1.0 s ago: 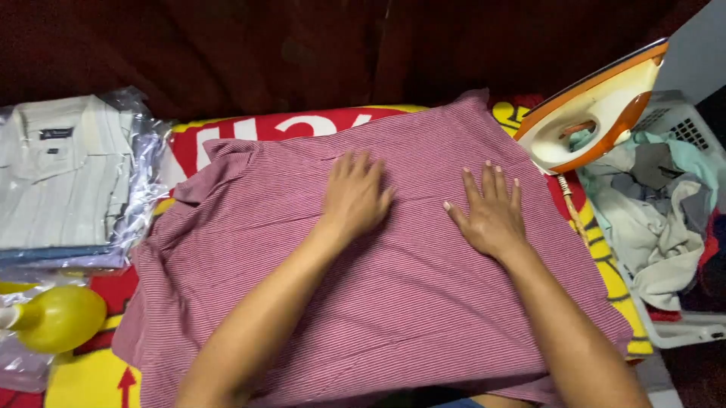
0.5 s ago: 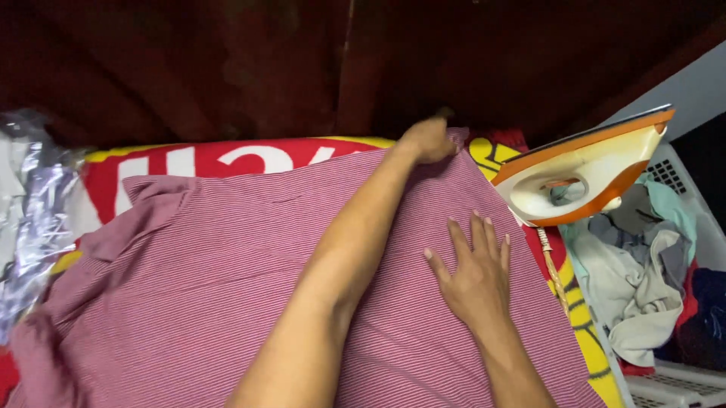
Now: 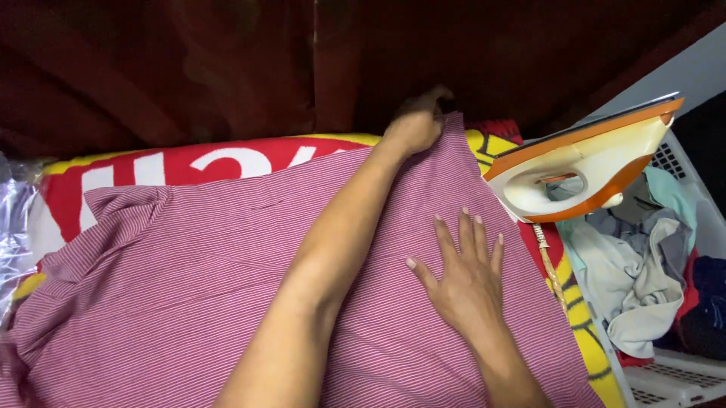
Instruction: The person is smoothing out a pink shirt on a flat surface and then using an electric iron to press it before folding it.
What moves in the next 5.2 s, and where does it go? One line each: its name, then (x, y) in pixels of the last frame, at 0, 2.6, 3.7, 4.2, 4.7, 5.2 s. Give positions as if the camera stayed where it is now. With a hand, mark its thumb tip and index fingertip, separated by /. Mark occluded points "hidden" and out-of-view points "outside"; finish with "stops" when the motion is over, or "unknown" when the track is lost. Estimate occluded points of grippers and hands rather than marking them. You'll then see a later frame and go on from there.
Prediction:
pink striped shirt: (318, 289) (328, 314) stops
left hand: (442, 121)/(451, 98) (226, 323)/(202, 277) (249, 289)/(229, 247) (224, 223)/(194, 189) (356, 229)/(350, 188) (282, 180)/(250, 139)
right hand: (410, 259)/(441, 222) outside (375, 240)/(405, 203) (390, 226)/(424, 197) (404, 219)/(425, 192) (404, 218)/(429, 192)

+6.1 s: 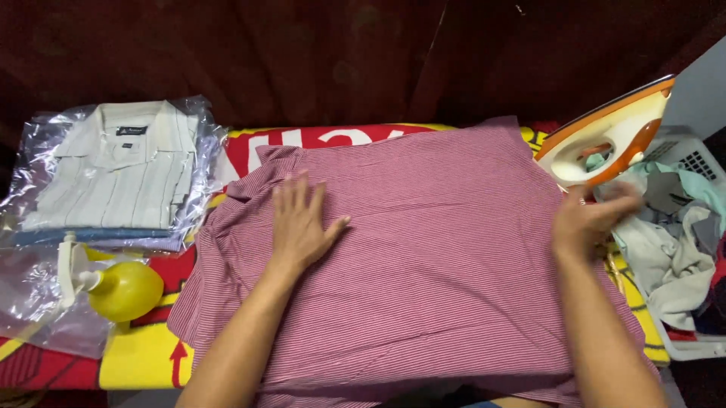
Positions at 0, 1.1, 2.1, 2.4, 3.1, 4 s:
orange and white electric iron: (607, 138) (431, 223) (477, 179) (513, 174) (550, 209) (528, 161)
left hand: (349, 216)/(321, 181) (317, 209)/(303, 187) (312, 194)/(294, 176) (312, 192)/(292, 172) stops
right hand: (588, 190)/(623, 183) (416, 210)/(433, 195) (462, 155)/(491, 154) (500, 143)/(531, 153) (541, 180)/(572, 187) (517, 131)/(549, 143)

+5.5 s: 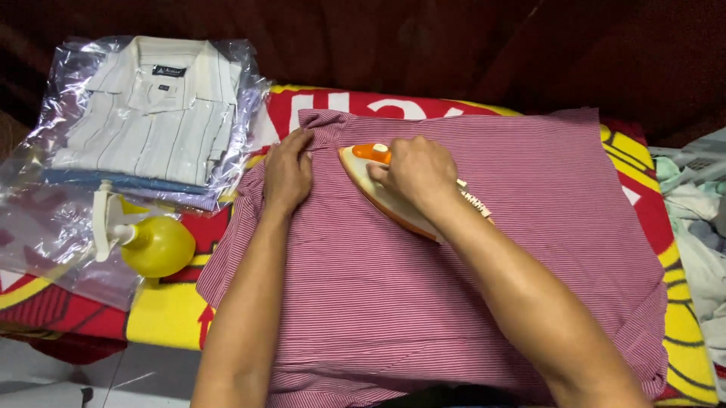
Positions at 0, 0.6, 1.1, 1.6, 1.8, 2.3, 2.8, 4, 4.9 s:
orange and white electric iron: (395, 187) (411, 159) (536, 168) (587, 177) (531, 189) (404, 220) (613, 212) (396, 210) (411, 159)
left hand: (307, 156)/(313, 133) (322, 155)/(307, 137) (321, 154)/(308, 137) (317, 154)/(303, 135) (315, 152)/(302, 139) (306, 153)/(301, 141) (312, 151)/(305, 139) (306, 158)/(300, 143) (308, 156)/(303, 141)
right hand: (372, 176)/(398, 162) (391, 143)/(419, 136) (529, 144)/(555, 147) (582, 142)/(606, 171) (524, 156)/(551, 180) (380, 203)/(406, 198) (602, 180)/(641, 196) (374, 200)/(405, 189) (395, 146)/(420, 140)

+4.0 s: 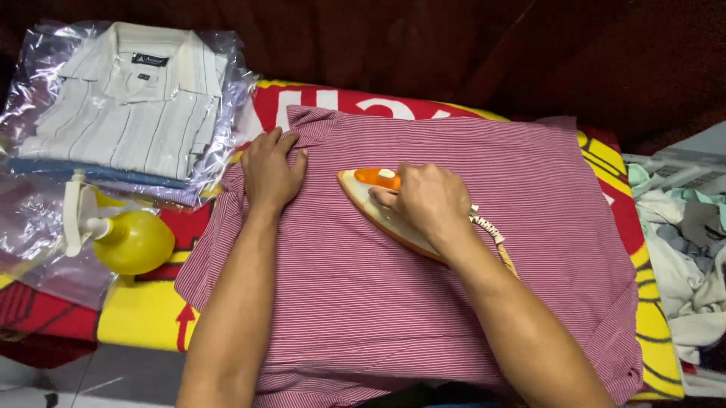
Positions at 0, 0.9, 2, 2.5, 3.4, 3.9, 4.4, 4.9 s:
orange and white electric iron: (397, 207) (412, 157) (478, 149) (504, 206) (545, 152) (561, 188) (568, 191) (585, 159)
right hand: (376, 197)/(406, 187) (397, 143)/(422, 137) (461, 125)/(494, 128) (485, 185)/(515, 185) (540, 123)/(569, 132) (550, 160)/(583, 162) (553, 162)/(587, 167) (579, 131)/(614, 148)

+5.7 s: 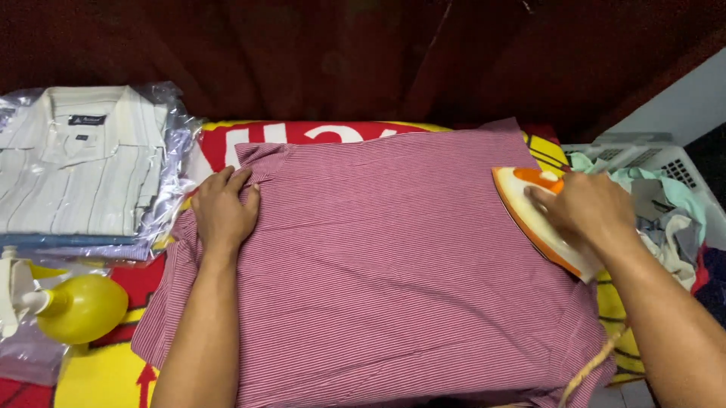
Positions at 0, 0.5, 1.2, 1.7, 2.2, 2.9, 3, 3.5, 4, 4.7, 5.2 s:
orange and white electric iron: (550, 218) (540, 212) (517, 205) (367, 236) (301, 271) (333, 236) (316, 258) (403, 194) (517, 185) (391, 246) (566, 217)
left hand: (256, 188)/(246, 172) (259, 187)/(249, 170) (257, 188)/(246, 172) (234, 189)/(230, 164) (180, 179)/(195, 159) (183, 181)/(209, 166) (179, 181)/(210, 167) (189, 179)/(222, 171) (264, 199)/(253, 181) (251, 193)/(245, 189) (243, 187)/(236, 186)
right hand: (528, 189)/(571, 217) (526, 181)/(567, 197) (502, 181)/(531, 194) (344, 227)/(370, 215) (275, 279)/(306, 252) (312, 232)/(335, 213) (303, 271)/(321, 243) (382, 174)/(412, 171) (501, 153)/(536, 179) (365, 227)/(395, 224) (558, 182)/(594, 202)

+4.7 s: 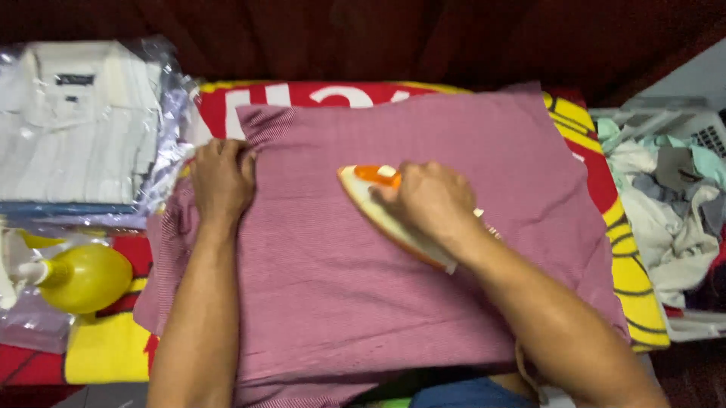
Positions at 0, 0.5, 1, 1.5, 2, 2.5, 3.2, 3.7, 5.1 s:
orange and white electric iron: (399, 211) (579, 184) (524, 187) (393, 186) (452, 153) (547, 170) (604, 177) (566, 182) (365, 212)
left hand: (254, 156)/(247, 151) (245, 149)/(238, 148) (285, 165)/(278, 151) (298, 181)/(281, 144) (295, 177)/(279, 142) (297, 172)/(278, 139) (287, 164)/(272, 140) (281, 157)/(260, 138) (268, 156)/(263, 138)
right hand: (373, 190)/(403, 189) (574, 147)/(610, 169) (511, 157)/(543, 176) (376, 168)/(400, 161) (433, 128)/(464, 132) (538, 133)/(572, 157) (597, 148)/(644, 168) (563, 146)/(601, 172) (353, 198)/(369, 194)

